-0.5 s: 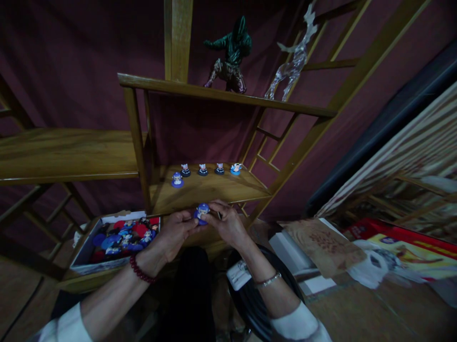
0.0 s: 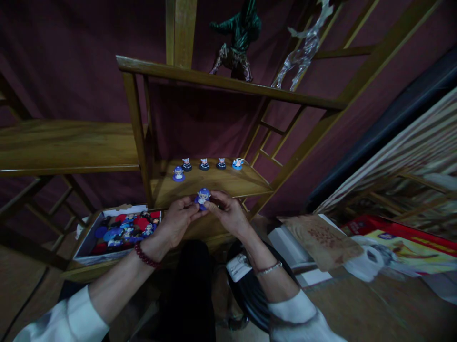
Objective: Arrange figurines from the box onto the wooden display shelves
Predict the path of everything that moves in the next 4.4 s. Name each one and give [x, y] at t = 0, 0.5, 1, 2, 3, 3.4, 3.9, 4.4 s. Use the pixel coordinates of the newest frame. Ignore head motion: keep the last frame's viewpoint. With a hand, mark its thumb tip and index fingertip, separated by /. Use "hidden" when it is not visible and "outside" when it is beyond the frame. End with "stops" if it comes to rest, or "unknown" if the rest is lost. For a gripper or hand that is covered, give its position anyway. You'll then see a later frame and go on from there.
small purple figurine on a round base: [203, 199] [204, 195] [205, 190] [205, 179] [202, 173] stops
left hand: [205, 205]/[206, 199] [204, 200]/[202, 193] [203, 197]/[204, 189] [203, 199]/[208, 185] [206, 191]/[202, 182] [206, 189]/[202, 180] stops
right hand: [205, 203]/[203, 195] [205, 198]/[202, 193] [206, 192]/[203, 188] [205, 180]/[203, 178] [204, 174]/[200, 175] stops

